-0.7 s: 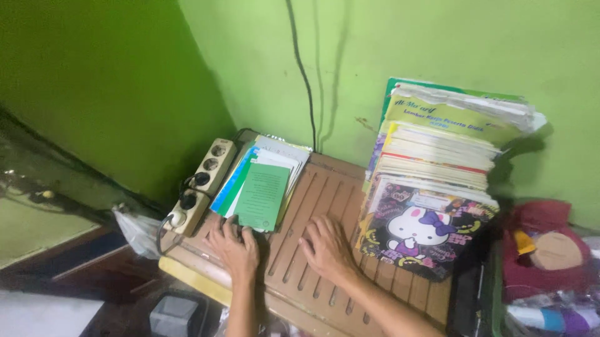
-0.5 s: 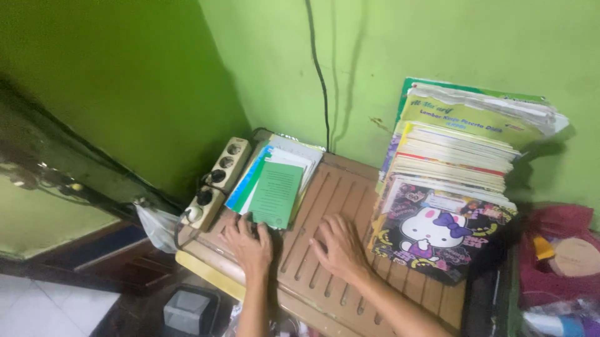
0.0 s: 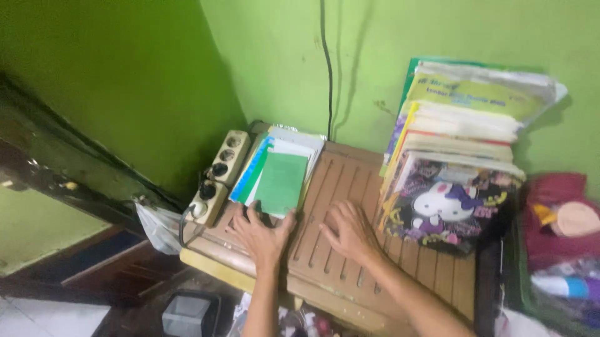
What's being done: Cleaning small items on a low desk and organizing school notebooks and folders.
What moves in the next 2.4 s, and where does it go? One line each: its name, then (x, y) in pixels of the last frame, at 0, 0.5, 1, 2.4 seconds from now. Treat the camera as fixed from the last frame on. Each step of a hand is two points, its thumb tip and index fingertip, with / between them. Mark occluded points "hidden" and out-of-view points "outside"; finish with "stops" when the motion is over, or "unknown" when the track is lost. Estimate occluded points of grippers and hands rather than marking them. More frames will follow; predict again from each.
left hand: (293, 214)/(254, 202) (287, 209)/(249, 200) (288, 208)/(253, 196) (418, 199)/(412, 174)
right hand: (322, 226)/(330, 210) (323, 229)/(331, 207) (323, 226)/(332, 202) (442, 170)/(450, 153)

